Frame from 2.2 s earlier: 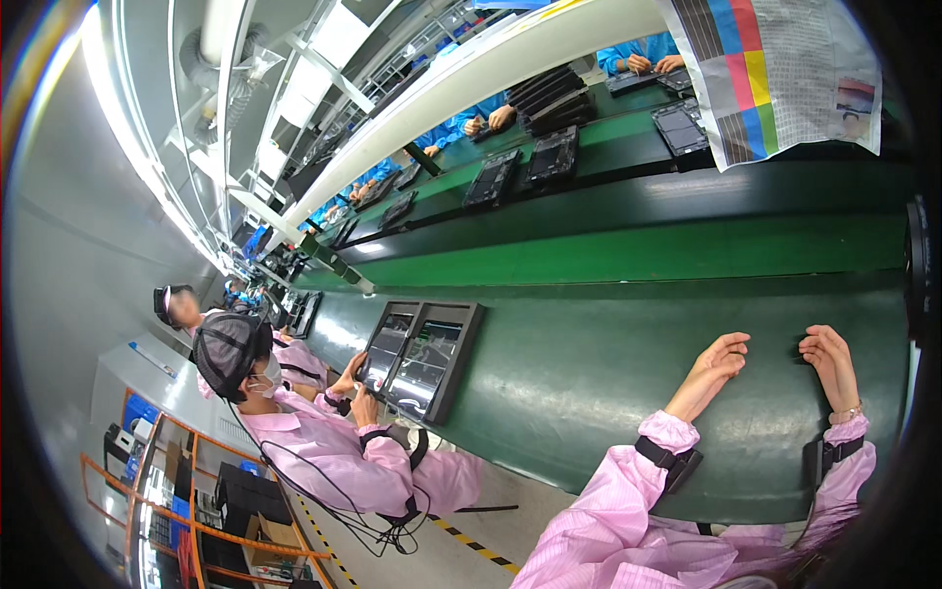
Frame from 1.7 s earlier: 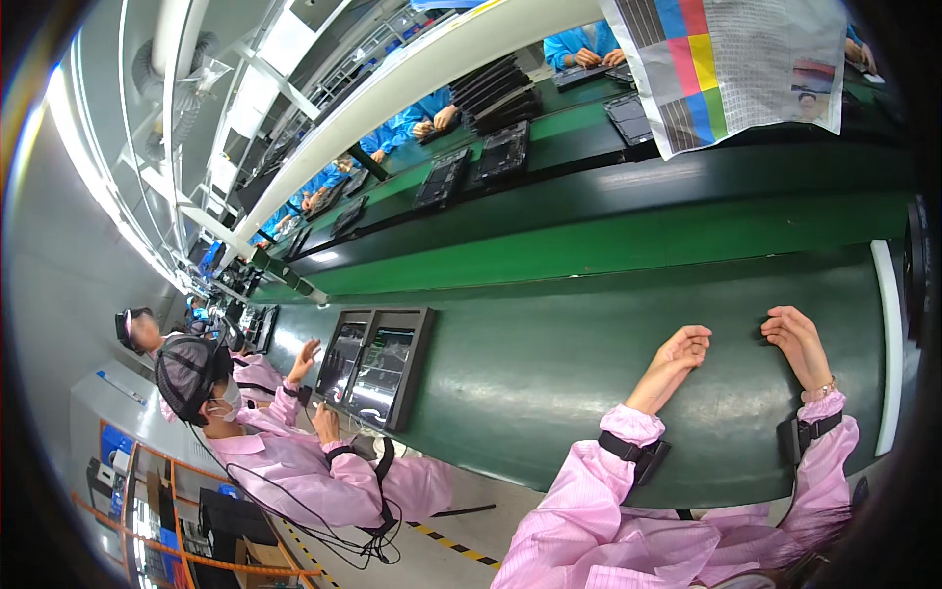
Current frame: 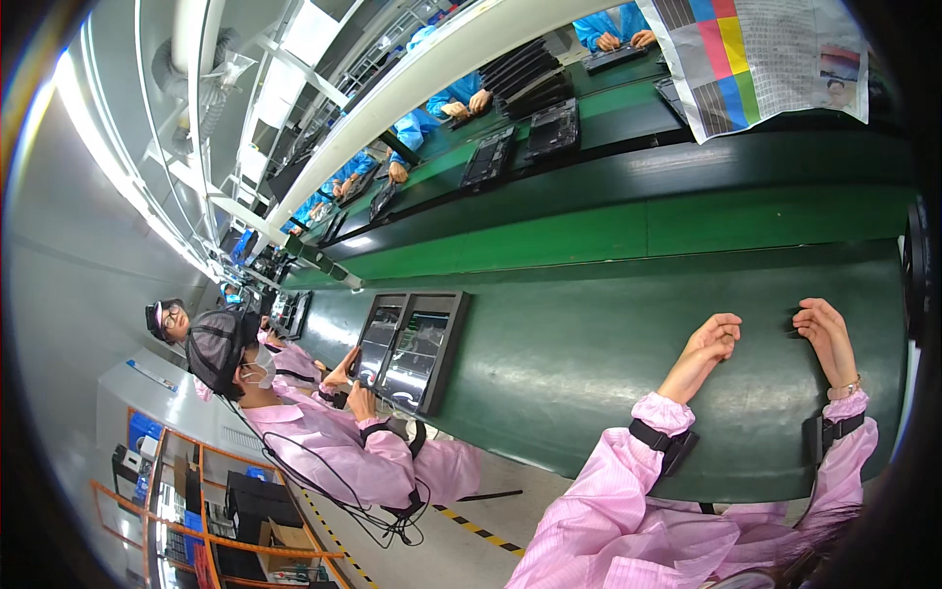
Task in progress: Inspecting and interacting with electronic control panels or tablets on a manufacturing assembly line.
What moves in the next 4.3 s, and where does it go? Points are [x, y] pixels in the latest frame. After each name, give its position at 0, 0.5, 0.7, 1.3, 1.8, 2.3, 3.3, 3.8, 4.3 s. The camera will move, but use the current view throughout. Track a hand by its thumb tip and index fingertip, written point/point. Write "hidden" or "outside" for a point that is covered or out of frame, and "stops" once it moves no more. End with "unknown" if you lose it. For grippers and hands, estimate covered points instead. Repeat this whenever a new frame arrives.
left hand: [732, 353]/[740, 325] [734, 353]/[739, 325] [734, 354]/[740, 326] [733, 351]/[739, 325] [720, 357]/[727, 329] [718, 356]/[720, 329] [720, 348]/[727, 323] [736, 345]/[743, 319] [732, 340]/[737, 314]

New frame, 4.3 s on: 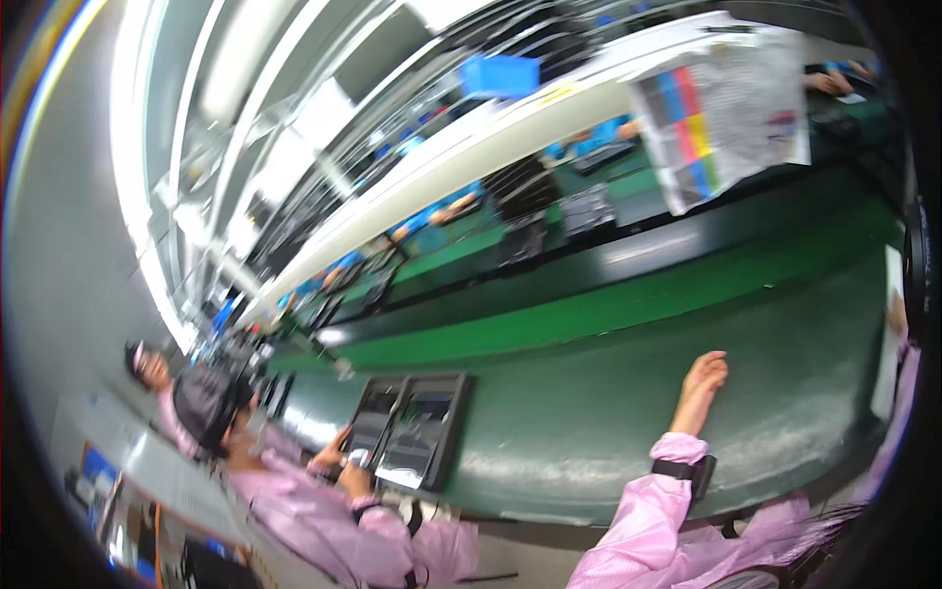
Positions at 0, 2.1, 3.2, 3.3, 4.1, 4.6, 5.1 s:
white foam strip: [892, 331] [887, 324] [887, 324] [887, 324] [887, 324] [905, 313] [755, 315]
left hand: [723, 376]/[723, 355] [754, 499]/[770, 463] [615, 417]/[619, 402] [624, 414]/[627, 394] [628, 469]/[604, 429] [681, 475]/[648, 409] [684, 460]/[660, 412]
right hand: [887, 317]/[895, 303] [842, 227]/[840, 206] [679, 458]/[681, 439] [720, 419]/[720, 396] [792, 339]/[797, 314] [890, 370]/[908, 330] [763, 430]/[769, 378]

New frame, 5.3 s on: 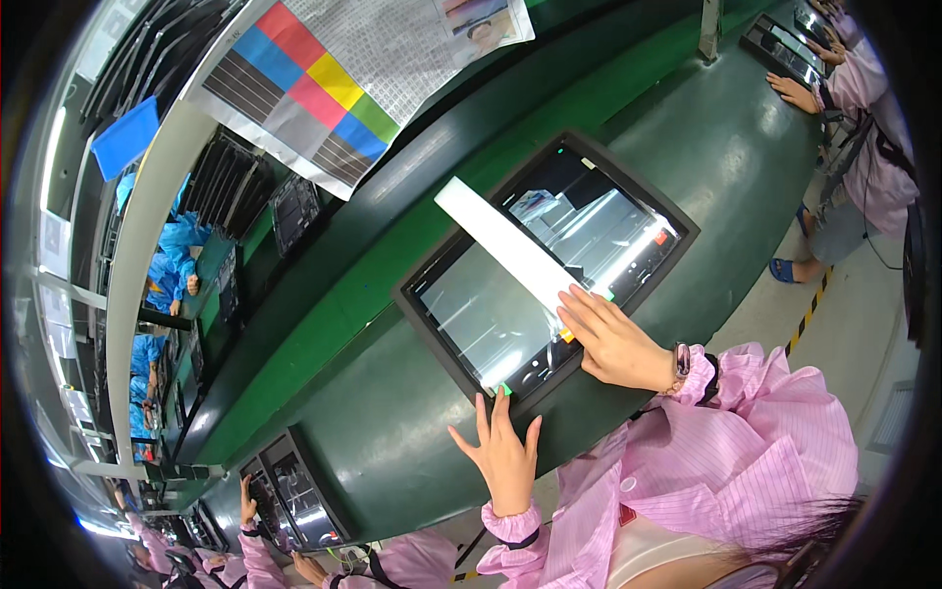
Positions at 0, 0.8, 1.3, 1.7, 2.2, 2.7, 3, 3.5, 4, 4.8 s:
white foam strip: [515, 255] [582, 193] [613, 163] [646, 133] [661, 149] stops
black tablet: [490, 318] [490, 318] [490, 318] [490, 318] [490, 318] [497, 314] [494, 320] [485, 323] [518, 343] [447, 207]
left hand: [536, 424]/[500, 400] [638, 350]/[616, 319] [553, 358]/[520, 326] [467, 349]/[433, 324] [455, 382]/[418, 355] [460, 410]/[416, 386] [462, 418]/[418, 391] [461, 394]/[458, 366] [497, 406]/[488, 375] [454, 330]/[430, 299]

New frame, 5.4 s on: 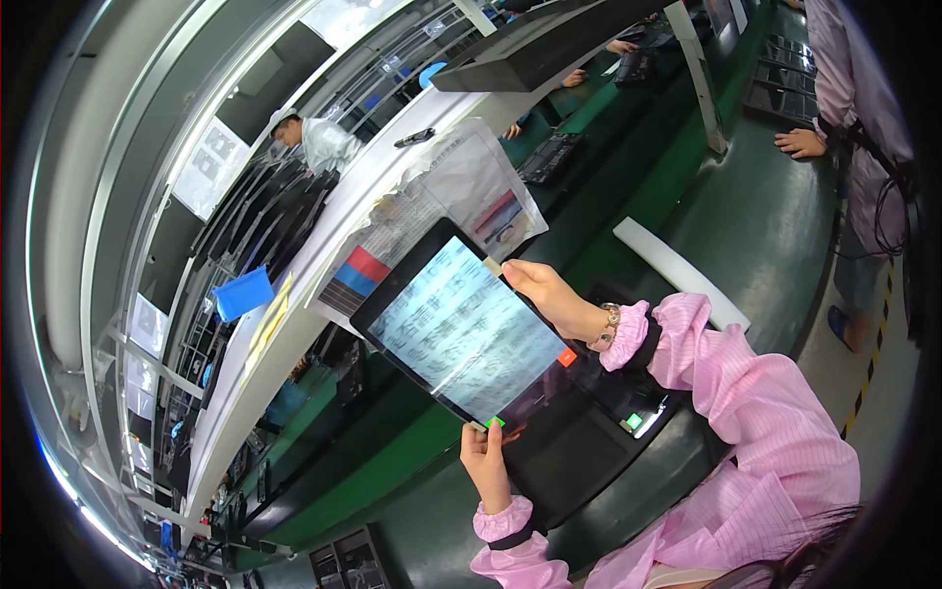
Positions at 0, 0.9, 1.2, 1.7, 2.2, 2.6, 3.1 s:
black tablet: [468, 330] [507, 373] [499, 376] [492, 382] stops
left hand: [497, 426]/[496, 434] [446, 421]/[447, 412] [497, 480]/[445, 454] [535, 495]/[468, 476] stops
right hand: [508, 266]/[493, 288] [561, 313]/[552, 338] [573, 311]/[563, 334] [565, 319]/[543, 343] [562, 326]/[536, 347] stops

